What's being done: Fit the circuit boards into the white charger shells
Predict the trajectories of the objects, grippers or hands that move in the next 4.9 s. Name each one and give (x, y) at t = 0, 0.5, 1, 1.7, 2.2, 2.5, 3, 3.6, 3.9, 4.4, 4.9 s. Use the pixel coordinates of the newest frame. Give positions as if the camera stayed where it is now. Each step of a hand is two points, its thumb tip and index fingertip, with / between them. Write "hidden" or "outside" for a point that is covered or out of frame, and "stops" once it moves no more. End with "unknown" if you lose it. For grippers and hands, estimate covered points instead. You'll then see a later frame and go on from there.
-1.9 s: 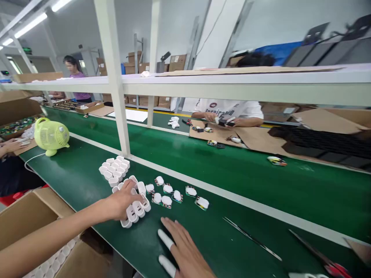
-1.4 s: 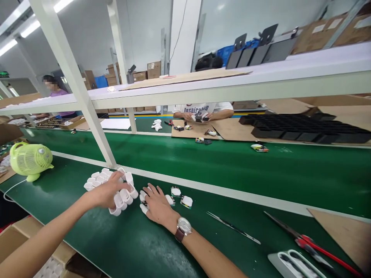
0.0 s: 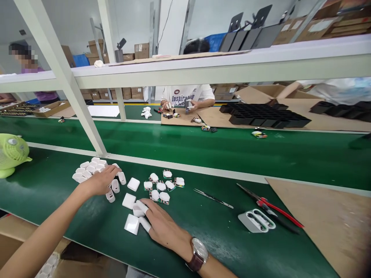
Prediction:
white charger shell: (132, 224) (132, 224) (146, 231) (179, 214) (183, 218) (187, 223) (184, 226) (187, 226) (190, 228) (189, 225) (187, 222)
circuit board with white cover: hidden (166, 196) (188, 214) (191, 218) (206, 219) (200, 222) (189, 225) (189, 226) (191, 228) (189, 226) (187, 223)
metal tweezers: (214, 198) (214, 198) (214, 198) (214, 198) (214, 198) (214, 198) (214, 198) (214, 198) (214, 198) (214, 198) (199, 222)
left hand: (107, 188)/(120, 174) (121, 215)/(127, 204) (148, 237)/(154, 224) (180, 218)/(176, 202) (184, 226)/(184, 205) (183, 228)/(185, 206) (184, 231)/(185, 208) (183, 237)/(184, 211) (181, 236)/(182, 207) (183, 233)/(183, 207) (185, 229)/(183, 212)
right hand: (145, 218)/(139, 209) (166, 204)/(163, 196) (189, 221)/(186, 208) (197, 228)/(193, 220) (214, 225)/(207, 209) (210, 232)/(201, 218) (208, 235)/(200, 235) (194, 235)/(187, 223) (193, 231)/(185, 227) (199, 224)/(192, 211) (220, 232)/(205, 223)

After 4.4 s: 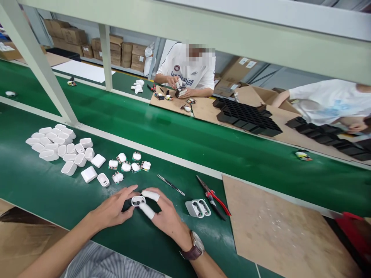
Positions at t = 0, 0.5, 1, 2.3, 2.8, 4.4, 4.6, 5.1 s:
metal tweezers: (171, 185) (148, 200) (145, 202) (146, 198) (145, 198) (146, 199) (145, 199) (161, 187)
left hand: (131, 207)/(138, 186) (133, 205)/(135, 191) (137, 206)/(137, 188) (138, 211)/(137, 191) (138, 211)/(137, 190) (136, 207)/(138, 185) (136, 207)/(137, 187) (134, 210)/(143, 206)
right hand: (144, 203)/(142, 191) (161, 210)/(152, 202) (165, 219)/(154, 219) (164, 212)/(156, 218) (161, 209)/(153, 215) (155, 206)/(154, 215) (153, 206)/(152, 213) (171, 197)/(163, 192)

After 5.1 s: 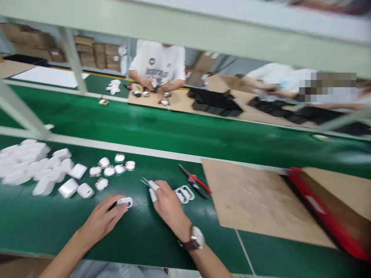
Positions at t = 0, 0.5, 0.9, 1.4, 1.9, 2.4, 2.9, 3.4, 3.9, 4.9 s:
white charger shell: (125, 203) (148, 198) (128, 120) (145, 134) stops
white charger shell: (85, 191) (85, 191) (85, 191) (85, 191) (85, 191) (85, 191) (108, 199) (125, 194) (126, 202) (124, 204)
circuit board with white cover: (49, 127) (49, 127) (49, 127) (94, 160) (146, 199) (130, 199) (134, 201) (138, 198) (133, 199) (128, 203)
metal tweezers: (146, 183) (159, 181) (154, 183) (154, 183) (152, 185) (150, 187) stops
left hand: (120, 213)/(127, 207) (128, 195)/(132, 196) (115, 129)/(114, 124) unknown
right hand: (154, 191)/(146, 188) (150, 193)/(149, 184) (151, 198)/(146, 192) (148, 196)/(147, 189) (143, 197)/(142, 183) (131, 208)/(131, 203) (141, 207)/(135, 188) (143, 204)/(140, 191) (139, 206)/(139, 190) (131, 210)/(125, 191)

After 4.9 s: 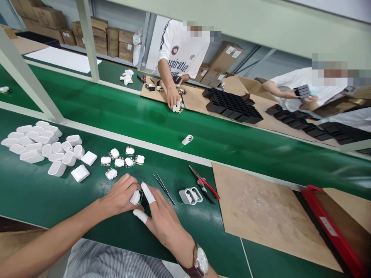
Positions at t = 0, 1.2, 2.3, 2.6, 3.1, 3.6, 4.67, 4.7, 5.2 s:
white charger shell: (135, 198) (147, 194) (228, 151) stops
white charger shell: (80, 174) (80, 174) (80, 177) (108, 185) (136, 191) (142, 192) (140, 193) stops
circuit board with white cover: (140, 160) (140, 160) (138, 174) (138, 183) (153, 193) (152, 194) (144, 191) (144, 191) (140, 191)
left hand: (143, 203)/(140, 193) (136, 193)/(136, 194) (75, 181)/(88, 171) (103, 191)/(111, 177) (132, 196)/(142, 185) (140, 195)/(149, 184) (142, 196)/(148, 185) (142, 196)/(148, 185) (138, 197)/(146, 187)
right hand: (143, 204)/(139, 186) (153, 189)/(150, 179) (147, 182)/(138, 175) (144, 190)/(137, 179) (155, 199)/(156, 187) (158, 203)/(159, 186) (156, 200)/(145, 188) (154, 200)/(144, 188) (145, 202)/(139, 195)

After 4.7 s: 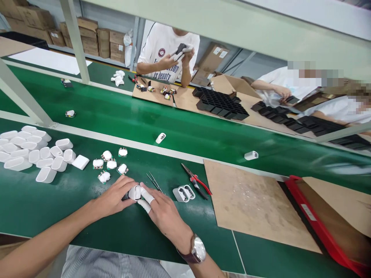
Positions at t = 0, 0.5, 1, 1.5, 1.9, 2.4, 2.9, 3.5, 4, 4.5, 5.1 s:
white charger shell: (133, 194) (132, 194) (131, 192) (141, 192) (148, 193) (139, 194) (137, 195) (138, 194) (152, 200) (140, 130) (157, 139)
circuit board with white cover: (70, 114) (70, 114) (70, 114) (70, 114) (70, 114) (70, 114) (70, 114) (70, 114) (70, 114) (70, 114) (156, 131)
metal tweezers: (154, 182) (154, 182) (154, 182) (154, 182) (155, 178) (145, 199) (144, 197) (151, 189) (152, 179) (157, 179) (161, 190)
left hand: (135, 198)/(141, 186) (131, 198)/(139, 188) (127, 198)/(141, 187) (132, 194)/(134, 198) (134, 196)/(140, 191) (132, 198)/(133, 186) (133, 198)/(136, 190) (132, 197)/(139, 190) (134, 193)/(135, 195) (123, 136)/(118, 137) (85, 162)/(89, 150)
right hand: (147, 201)/(137, 189) (138, 203)/(132, 196) (135, 199)/(129, 190) (149, 186)/(143, 177) (157, 187)/(152, 179) (156, 209)/(152, 211) (156, 211)/(151, 213) (161, 197)/(156, 197) (157, 188)/(154, 183) (164, 194)/(159, 185) (149, 137)/(150, 131)

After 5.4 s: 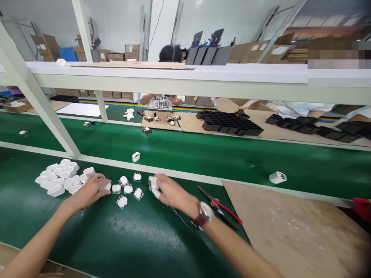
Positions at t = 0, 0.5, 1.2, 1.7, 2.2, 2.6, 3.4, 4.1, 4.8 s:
white charger shell: (106, 186) (107, 183) (139, 213) (147, 217) (146, 217) (147, 220) (148, 219) (146, 216) (151, 214)
circuit board with white cover: (152, 184) (153, 215) (157, 216) (152, 211) (144, 210) (143, 209) (145, 212) (142, 210) hidden
left hand: (109, 189)/(113, 184) (113, 183)/(114, 177) (138, 216)/(140, 211) (145, 223)/(149, 204) (143, 222)/(149, 206) (144, 226)/(149, 207) (144, 227)/(148, 206) (144, 227)/(148, 205) (148, 209)/(147, 213)
right hand: (157, 189)/(155, 189) (156, 222)/(151, 210) (159, 224)/(152, 211) (163, 228)/(158, 211) (163, 226)/(154, 221) (161, 229)/(153, 224) (150, 227)/(145, 217) (151, 220)/(149, 207) (163, 219)/(156, 205)

